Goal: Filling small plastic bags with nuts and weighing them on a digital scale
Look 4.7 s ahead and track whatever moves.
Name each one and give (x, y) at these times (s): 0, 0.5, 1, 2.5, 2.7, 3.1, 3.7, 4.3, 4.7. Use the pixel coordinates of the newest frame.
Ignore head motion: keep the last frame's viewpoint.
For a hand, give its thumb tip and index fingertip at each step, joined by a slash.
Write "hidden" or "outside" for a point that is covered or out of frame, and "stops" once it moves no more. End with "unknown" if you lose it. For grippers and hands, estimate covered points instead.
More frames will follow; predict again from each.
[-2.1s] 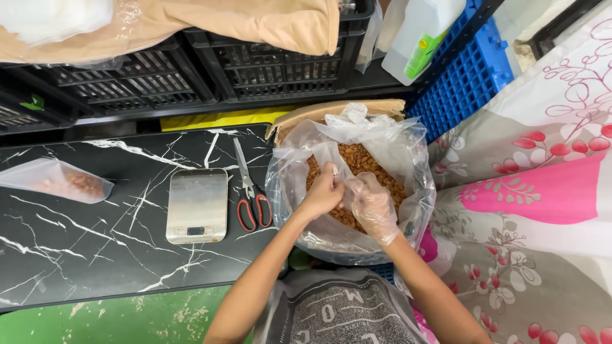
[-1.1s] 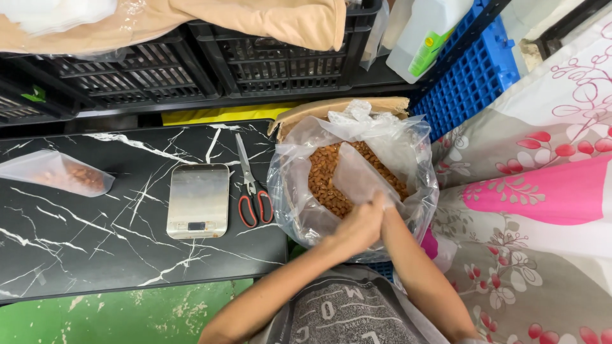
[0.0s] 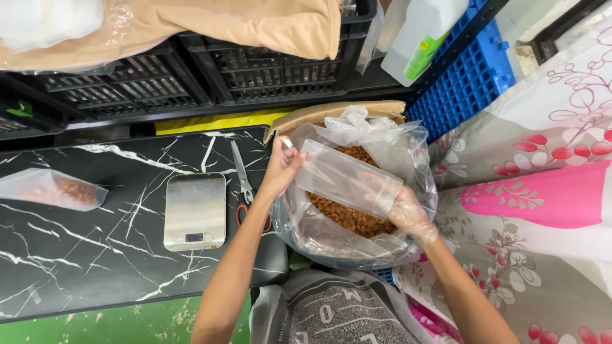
small clear plastic pouch for almonds: (348, 179) (336, 170) (355, 152) (296, 163) (304, 169) (328, 169) (354, 173) (335, 176) (336, 170)
white pump jug with green label: (421, 40) (421, 40) (427, 32) stops
left hand: (303, 151)/(291, 143) (374, 193)/(378, 160) (373, 169)/(347, 123) (322, 179)/(274, 132) (324, 186)/(287, 136) (337, 200)/(323, 143) (361, 202)/(350, 149) (346, 204)/(327, 151) (352, 194)/(327, 146)
right hand: (364, 191)/(358, 175) (370, 163)/(368, 158) (416, 0)/outside (312, 196)/(320, 181) (319, 234)/(327, 220) (357, 194)/(347, 186) (361, 180)/(363, 167) (354, 216)/(346, 198) (367, 199)/(351, 171)

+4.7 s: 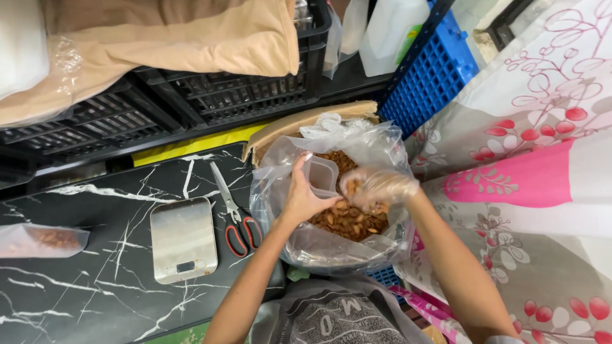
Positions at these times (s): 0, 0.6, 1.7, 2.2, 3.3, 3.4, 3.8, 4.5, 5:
small clear plastic pouch for almonds: (320, 179) (326, 179) (329, 177) (325, 184) (329, 180) (327, 182) (321, 177) (149, 234) (153, 240)
left hand: (340, 201)/(308, 156) (345, 203)/(311, 157) (341, 207)/(313, 160) (339, 208)/(312, 161) (334, 210)/(311, 160) (319, 204)/(308, 159) (297, 176)/(284, 155) (122, 246)/(89, 239) (121, 260)/(91, 245)
right hand: (355, 203)/(336, 176) (339, 167)/(346, 163) (331, 178)/(328, 166) (333, 208)/(344, 199) (333, 207)/(339, 196) (331, 206)/(332, 196) (342, 185)/(340, 185) (168, 218)/(167, 223) (189, 226)/(164, 207)

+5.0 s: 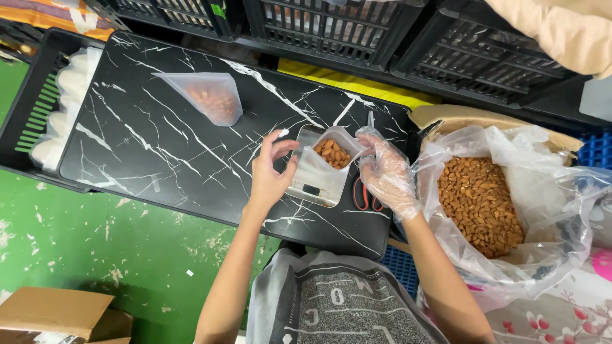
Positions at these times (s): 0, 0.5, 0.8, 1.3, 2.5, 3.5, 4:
left hand: (295, 158)/(284, 132) (293, 159)/(284, 135) (290, 159)/(281, 139) (442, 217)/(449, 195) (436, 198)/(437, 179) (263, 181)/(255, 170) (264, 165)/(259, 156)
right hand: (368, 162)/(359, 133) (367, 163)/(359, 136) (369, 162)/(363, 139) (469, 174)/(466, 162) (499, 185)/(493, 194) (318, 121)/(336, 140) (318, 113)/(339, 140)

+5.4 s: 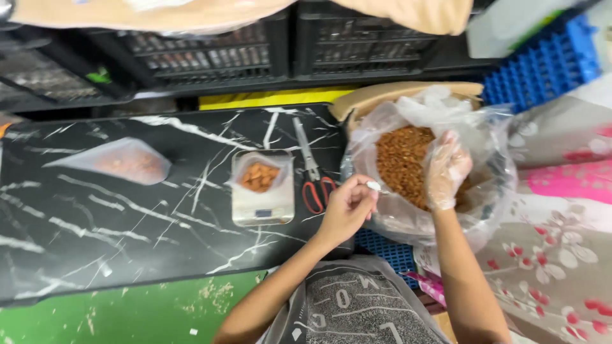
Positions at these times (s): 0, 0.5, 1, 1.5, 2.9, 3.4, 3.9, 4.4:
small clear plastic pouch for almonds: (259, 175) (259, 175) (261, 173) (241, 176) (147, 203) (166, 200) stops
left hand: (375, 196)/(378, 187) (389, 181)/(388, 170) (238, 193)/(204, 163) (205, 174)/(177, 166) (107, 211)/(86, 207) (107, 103)/(66, 86) outside outside
right hand: (451, 139)/(444, 129) (413, 131)/(412, 127) (274, 182)/(266, 153) (252, 155)/(257, 156) (137, 180)/(142, 180) (171, 34)/(171, 45) outside outside

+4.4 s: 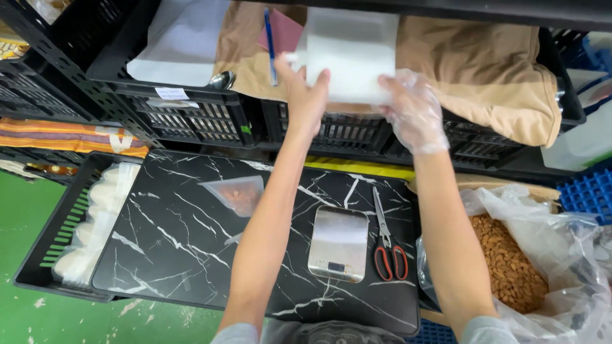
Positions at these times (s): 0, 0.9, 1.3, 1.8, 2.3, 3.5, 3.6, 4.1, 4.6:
small clear plastic pouch for almonds: (275, 233) (275, 233) (275, 233) (263, 232) (230, 217) stops
stack of empty plastic pouches: (350, 59) (392, 262) (377, 265) (347, 252) (334, 247) (415, 241) (400, 248) (381, 264) (384, 259)
red-handled scissors: (385, 237) (385, 237) (385, 237) (385, 237) (385, 237) (346, 183) stops
silver digital scale: (338, 244) (338, 244) (335, 240) (322, 236) (322, 236) (322, 236) (322, 236) (326, 234) (314, 243)
left hand: (327, 75)/(292, 52) (381, 284)/(375, 250) (320, 240)/(305, 224) (295, 239)/(291, 228) (292, 235)/(286, 222) (353, 199)/(367, 168) (347, 193)/(368, 173) (311, 215)/(303, 196) (296, 235)/(281, 219)
right hand: (380, 79)/(392, 88) (403, 268)/(412, 260) (398, 264)/(397, 260) (369, 246)/(365, 243) (362, 240)/(357, 240) (442, 240)/(439, 234) (428, 248)/(428, 243) (383, 256)/(391, 240) (330, 251)/(337, 239)

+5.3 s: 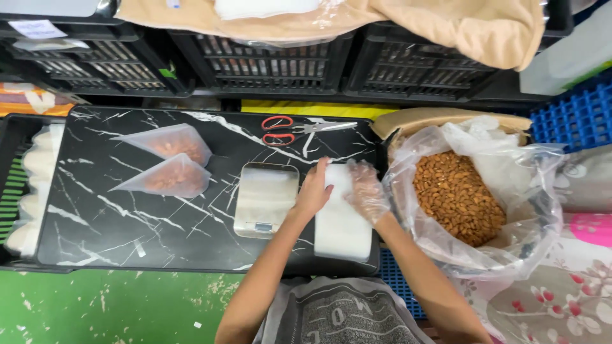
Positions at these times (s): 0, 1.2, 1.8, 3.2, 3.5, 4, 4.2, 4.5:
stack of empty plastic pouches: (344, 212) (347, 220) (350, 218) (367, 238) stops
empty clear plastic pouch: hidden hidden hidden (340, 213) (331, 182) (340, 190) (334, 190) (344, 194)
left hand: (330, 187)/(328, 160) (327, 194)/(321, 178) (332, 211)/(322, 193) (336, 198)/(320, 174) (355, 180)/(323, 169) (360, 199)/(329, 184) (366, 205)/(334, 187) (362, 207)/(339, 191)
right hand: (343, 192)/(349, 169) (341, 200)/(336, 185) (340, 202)/(337, 185) (347, 193)/(341, 188) (355, 200)/(345, 186) (358, 222)/(346, 184) (357, 222)/(339, 188) (359, 214)/(344, 185)

